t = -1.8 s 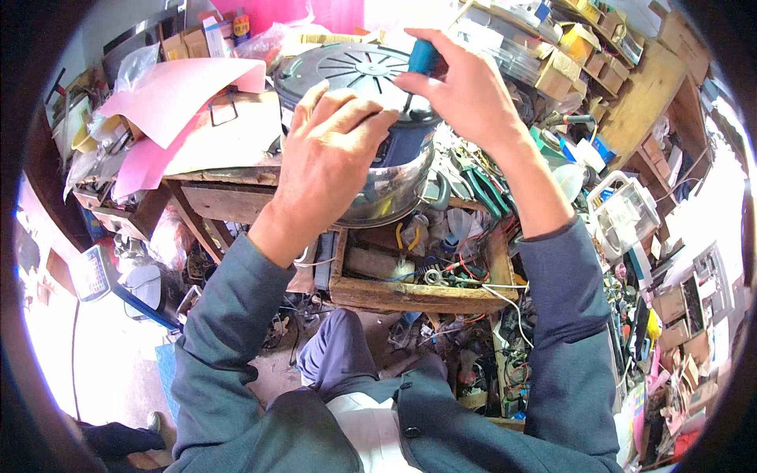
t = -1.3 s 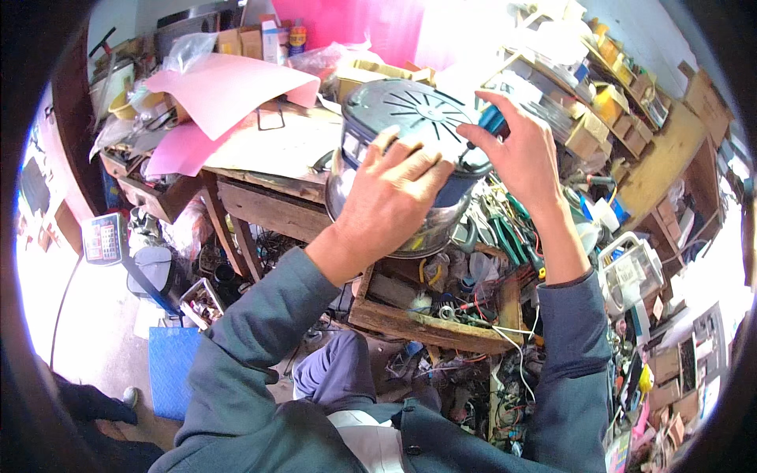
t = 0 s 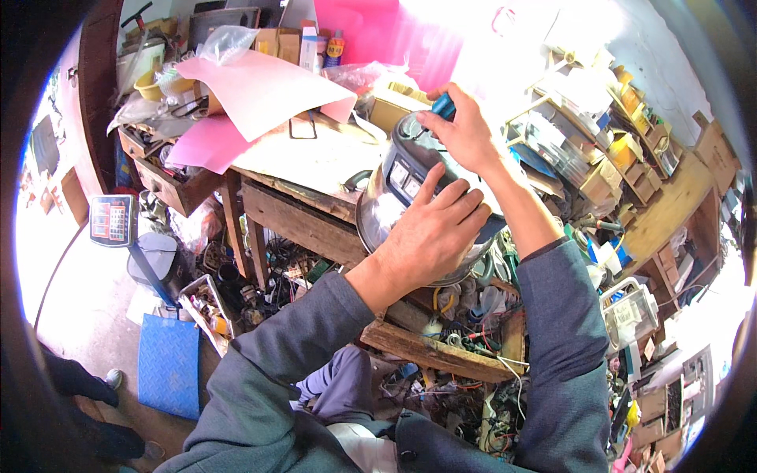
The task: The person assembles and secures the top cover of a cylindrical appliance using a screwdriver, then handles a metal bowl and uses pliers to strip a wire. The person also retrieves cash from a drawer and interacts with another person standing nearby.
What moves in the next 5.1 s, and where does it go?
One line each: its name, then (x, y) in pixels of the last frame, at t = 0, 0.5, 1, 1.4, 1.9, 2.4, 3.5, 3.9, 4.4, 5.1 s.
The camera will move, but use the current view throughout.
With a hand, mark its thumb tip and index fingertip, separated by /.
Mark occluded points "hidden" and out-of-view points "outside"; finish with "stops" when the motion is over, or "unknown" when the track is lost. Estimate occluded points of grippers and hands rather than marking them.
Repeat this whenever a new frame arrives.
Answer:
teal-handled screwdriver: (441, 110) (424, 100) (434, 105) (436, 104) (432, 104) (428, 103) (427, 105) (427, 105) (432, 109) (428, 94)
right hand: (419, 116)/(426, 97) (407, 109)/(408, 76) (414, 109)/(419, 78) (410, 110)/(416, 81) (409, 110)/(415, 81) (407, 113)/(413, 85) (410, 117)/(407, 85) (408, 112)/(410, 81) (410, 108)/(418, 91) (420, 95)/(420, 82)

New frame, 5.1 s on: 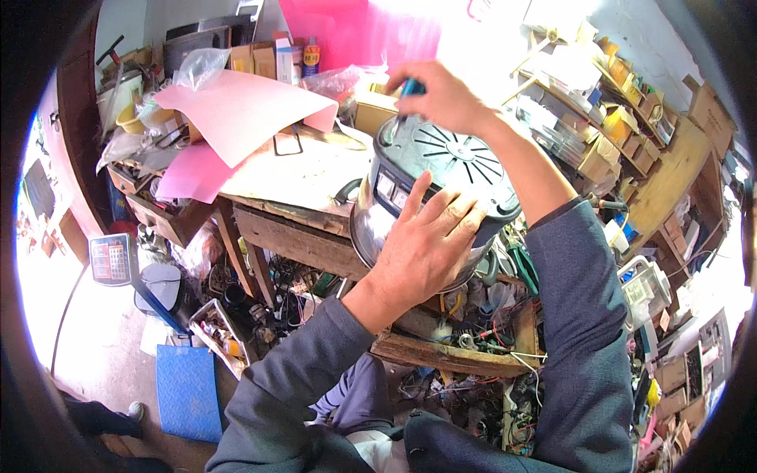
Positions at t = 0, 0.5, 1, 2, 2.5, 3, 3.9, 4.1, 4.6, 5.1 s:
teal-handled screwdriver: (410, 93) (455, 88) (450, 90) (445, 98) (443, 102) (438, 100) (448, 100) (457, 101) (457, 103) (446, 102)
right hand: (402, 96)/(400, 82) (440, 93)/(443, 81) (439, 96)/(442, 84) (421, 93)/(430, 89) (435, 98)/(436, 92) (422, 89)/(435, 87) (418, 88)/(429, 83) (427, 93)/(436, 88) stops

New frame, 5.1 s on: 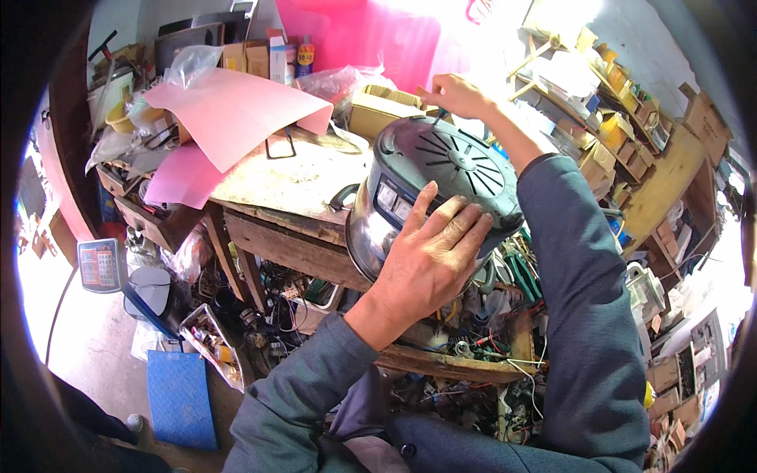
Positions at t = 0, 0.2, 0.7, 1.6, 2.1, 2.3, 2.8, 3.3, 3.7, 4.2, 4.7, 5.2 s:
steel and blue electric cooker: (434, 201) (439, 202) (437, 203) (439, 204) (441, 204) (454, 208) (453, 208) (452, 209) (458, 209) stops
teal-handled screwdriver: (444, 106) (448, 107) (442, 109) (444, 106) (505, 118) (521, 139) (513, 142) (517, 143) (520, 140) (513, 138) (501, 132) (496, 130)
left hand: (474, 254)/(487, 220) (472, 253)/(490, 220) (471, 250)/(489, 218) (471, 252)/(488, 220) (462, 250)/(483, 218) (465, 250)/(487, 220) (461, 249)/(486, 218) (459, 248)/(484, 217) (459, 247)/(481, 216) (456, 246)/(480, 217) (455, 243)/(480, 212) unknown
right hand: (428, 100)/(433, 91) (433, 100)/(436, 90) (419, 95)/(433, 92) (430, 101)/(432, 95) (495, 120)/(496, 112) (509, 139)/(511, 132) (505, 140)/(506, 134) (512, 143)/(509, 138) (511, 140)/(510, 134) (500, 140)/(499, 134) (493, 134)/(495, 112) (495, 135)/(498, 108)

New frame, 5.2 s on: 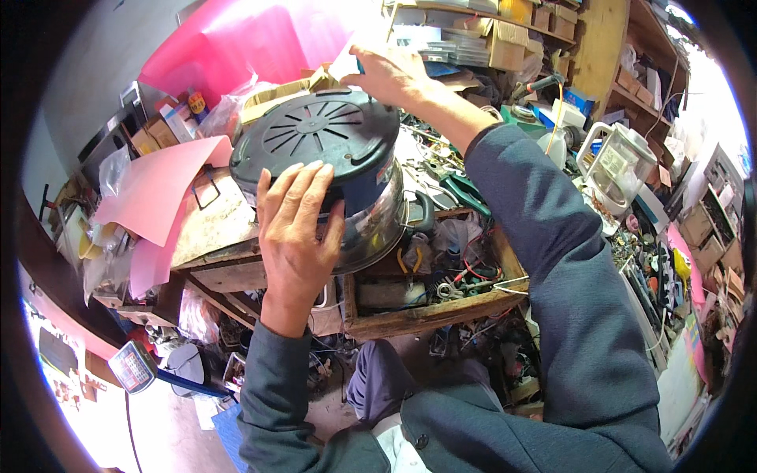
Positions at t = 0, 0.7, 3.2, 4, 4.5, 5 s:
teal-handled screwdriver: (362, 69) (360, 65) (375, 69) (361, 79) (360, 104) (358, 113)
right hand: (362, 74)/(354, 48) (356, 76)/(355, 49) (363, 78)/(358, 51) (339, 95)/(332, 63) (342, 120)/(335, 88) (337, 135)/(321, 85)

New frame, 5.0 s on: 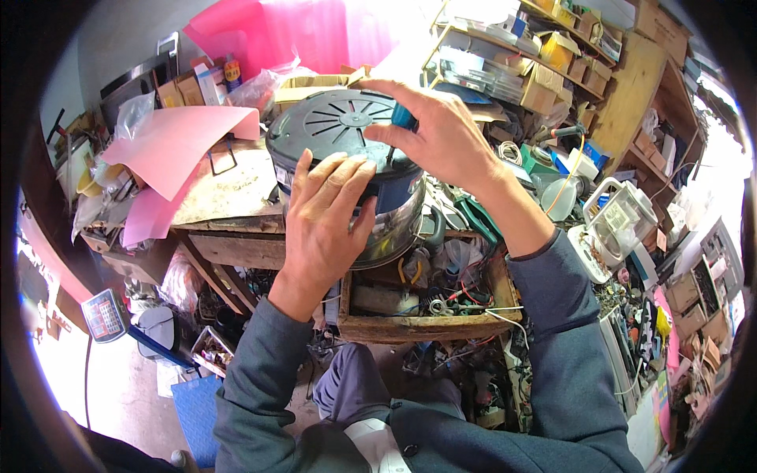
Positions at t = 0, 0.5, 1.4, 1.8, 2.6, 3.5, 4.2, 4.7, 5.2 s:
steel and blue electric cooker: (349, 175) (349, 175) (345, 174) (348, 174) (354, 180) (361, 153) (107, 367) (131, 407) (96, 397)
teal-handled screwdriver: (401, 121) (395, 113) (387, 119) (406, 113) (431, 88) (439, 304) (441, 304) (445, 299) (439, 301)
left hand: (364, 201)/(372, 164) (365, 198)/(372, 161) (371, 200)/(377, 163) (369, 200)/(373, 166) (318, 240)/(272, 201) (276, 197)/(298, 173) (59, 350)/(62, 328) (88, 393)/(87, 386) unknown
right hand: (378, 136)/(372, 86) (382, 122)/(380, 83) (383, 135)/(372, 93) (388, 126)/(382, 88) (397, 95)/(421, 82) (441, 300)/(445, 291) stops

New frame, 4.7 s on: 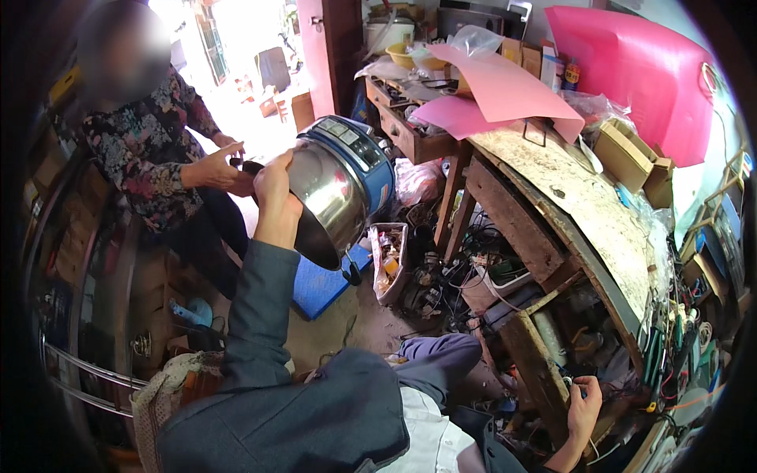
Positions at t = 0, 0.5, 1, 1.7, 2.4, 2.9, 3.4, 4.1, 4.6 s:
steel and blue electric cooker: (328, 189) (287, 160) (346, 260) stops
teal-handled screwdriver: (575, 385) (571, 382) (591, 390) (611, 421) (581, 398) (590, 408) stops
red and black test leads: (601, 389) (601, 389) (601, 389) (601, 389) (601, 389) (626, 392) (655, 407) (687, 345) (690, 336)
left hand: (288, 150)/(291, 148) (248, 134)/(252, 133) (316, 174)/(310, 161) (541, 276)/(559, 275) (565, 336)/(570, 340) (563, 343)/(566, 346) (561, 348)/(564, 348) (563, 353)/(557, 349) (561, 355)/(555, 346)
right hand: (575, 385)/(578, 383) (572, 388)/(575, 382) (591, 388)/(595, 381) (608, 421)/(615, 415) (576, 412)/(580, 396) (618, 406)/(620, 408) (662, 416)/(666, 422) (696, 338)/(696, 323) (660, 367)/(664, 375)

